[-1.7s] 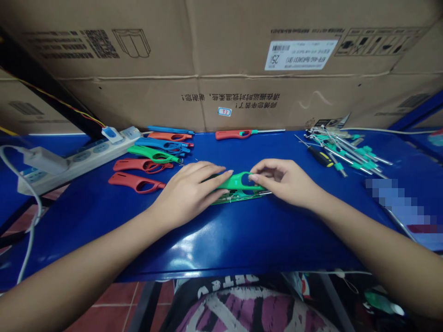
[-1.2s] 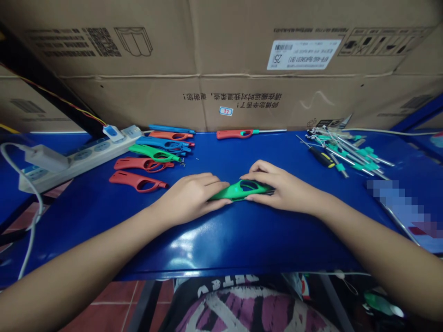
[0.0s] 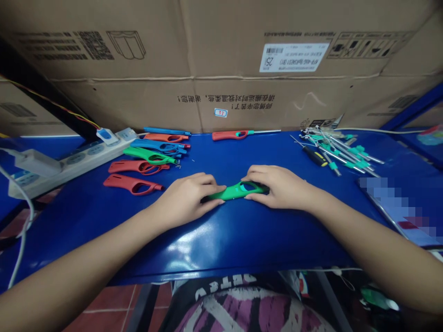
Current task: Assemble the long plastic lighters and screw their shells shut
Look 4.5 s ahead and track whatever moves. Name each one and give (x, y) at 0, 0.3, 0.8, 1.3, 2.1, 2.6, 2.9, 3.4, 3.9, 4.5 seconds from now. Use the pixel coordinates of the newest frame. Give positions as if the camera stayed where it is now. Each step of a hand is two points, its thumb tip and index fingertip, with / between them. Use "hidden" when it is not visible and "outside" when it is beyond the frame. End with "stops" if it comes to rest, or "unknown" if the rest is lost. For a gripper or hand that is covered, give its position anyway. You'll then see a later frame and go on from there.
green long-nozzle lighter: (238, 191) (239, 190) (240, 187) (235, 187) (238, 185) (236, 190) (233, 199) (238, 187) (229, 176) (230, 183)
left hand: (222, 201)/(227, 191) (224, 201)/(227, 192) (223, 197)/(227, 187) (223, 195)/(228, 184) (221, 190)/(224, 186) (227, 200)/(228, 187) (230, 207)/(229, 200) (225, 197)/(228, 185) (216, 185)/(217, 175) (221, 191)/(223, 189)
right hand: (248, 197)/(242, 185) (247, 195)/(240, 183) (246, 194)/(241, 180) (244, 192)/(239, 182) (252, 190)/(256, 189) (245, 191)/(248, 191) (242, 200)/(233, 199) (247, 191)/(249, 190) (273, 173)/(272, 168) (254, 182)/(248, 180)

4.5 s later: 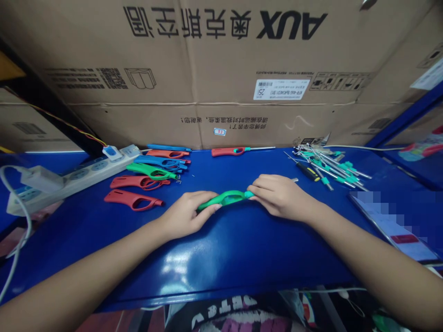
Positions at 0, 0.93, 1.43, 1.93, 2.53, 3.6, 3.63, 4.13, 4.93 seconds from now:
green long-nozzle lighter: (229, 197) (242, 199) (240, 199) (240, 199) (235, 200) (255, 213) stops
black and yellow screwdriver: (309, 172) (309, 172) (309, 172) (276, 175) (209, 179) hidden hidden hidden (236, 189)
left hand: (220, 206)/(222, 203) (223, 209)/(227, 194) (167, 179)/(166, 171) (160, 175)/(158, 171) (220, 207)/(223, 195) (236, 223)/(240, 204) (235, 222)/(238, 204) (231, 215)/(233, 214) (229, 213)/(229, 214)
right hand: (252, 197)/(246, 195) (261, 200)/(264, 197) (296, 172)/(303, 167) unknown

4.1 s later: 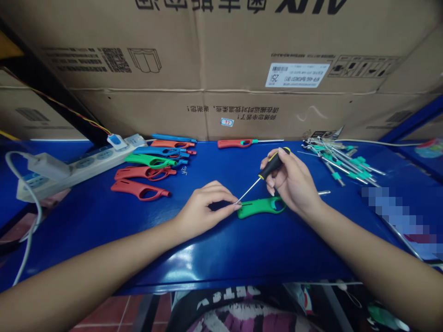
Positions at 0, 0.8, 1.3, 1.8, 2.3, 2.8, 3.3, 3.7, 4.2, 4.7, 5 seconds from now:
black and yellow screwdriver: hidden hidden hidden hidden hidden hidden hidden (284, 165) (287, 173) (287, 179) (286, 180)
left hand: (240, 207)/(242, 206) (237, 206)/(237, 207) (238, 203)/(236, 202) (240, 210)/(240, 195) (238, 207)/(239, 207) (249, 224)/(252, 194) (259, 220)/(264, 200) (254, 219)/(262, 205) stops
right hand: (278, 148)/(272, 156) (273, 175)/(271, 163) (276, 172)/(276, 164) (282, 171)/(279, 165) (285, 165)/(281, 162) (260, 176)/(269, 133) (273, 160)/(285, 131) (264, 176)/(283, 142) (263, 184)/(281, 153) (263, 192)/(281, 162) (261, 193)/(278, 162)

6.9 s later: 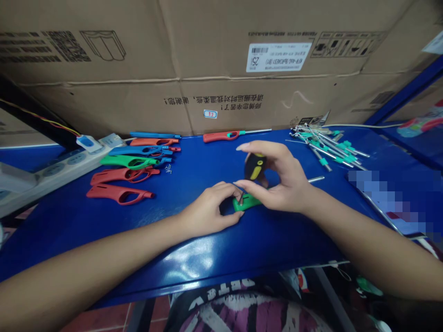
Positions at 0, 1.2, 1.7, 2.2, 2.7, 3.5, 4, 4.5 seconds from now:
black and yellow screwdriver: (254, 168) (253, 167) (259, 170) (254, 166) (263, 173) (254, 161) (263, 170) (254, 165)
right hand: (242, 185)/(240, 149) (255, 173)/(238, 143) (253, 170)/(240, 150) (257, 170)/(239, 144) (251, 181)/(239, 158) (263, 156)/(241, 135) (248, 183)/(238, 153) (263, 163)/(239, 141)

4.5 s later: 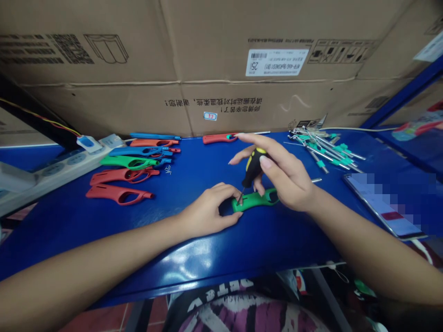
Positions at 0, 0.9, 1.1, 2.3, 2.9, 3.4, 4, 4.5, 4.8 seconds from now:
green long-nozzle lighter: (258, 199) (258, 199) (257, 200) (256, 203) (257, 200) (257, 199) (263, 199) (230, 160) (228, 150)
black and yellow screwdriver: (253, 167) (257, 179) (249, 180) (258, 181) (250, 171) (247, 181) (300, 142) (303, 130) (295, 134)
left hand: (240, 213)/(242, 206) (240, 213)/(242, 206) (240, 213)/(242, 206) (243, 213)/(242, 204) (243, 214)/(244, 205) (242, 214)/(243, 205) (235, 207)/(240, 198) (212, 167)/(215, 162) (212, 155)/(214, 150)
right hand: (261, 164)/(239, 143) (259, 179)/(239, 157) (256, 183)/(235, 161) (248, 192)/(237, 168) (258, 179)/(235, 150) (251, 187)/(230, 173) (286, 143)/(292, 121) (291, 130)/(292, 121) (285, 136)/(285, 130)

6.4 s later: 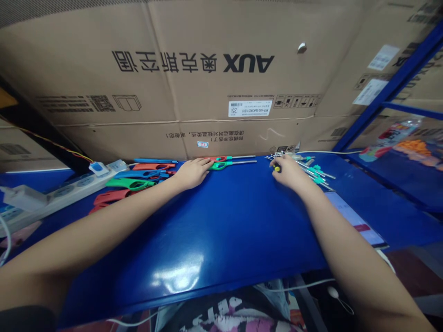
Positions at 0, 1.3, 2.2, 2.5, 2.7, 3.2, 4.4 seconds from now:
black and yellow screwdriver: (276, 167) (275, 170) (269, 171) stops
green lighter shell half: (129, 184) (140, 182) (155, 180) (189, 202) (199, 203) (213, 201) (216, 202)
green lighter shell half: hidden hidden hidden hidden (220, 220) (214, 207) (224, 216)
left hand: (208, 171)/(214, 162) (153, 182)/(150, 177) (154, 185)/(150, 188) (210, 221)/(209, 222) (213, 225)/(219, 219) (206, 209)/(209, 193) (205, 211)/(212, 207)
right hand: (275, 170)/(269, 166) (273, 173)/(268, 169) (249, 173)/(244, 169) (219, 227)/(210, 224) (225, 223)/(220, 223) (233, 207)/(235, 207) (234, 211)/(232, 210)

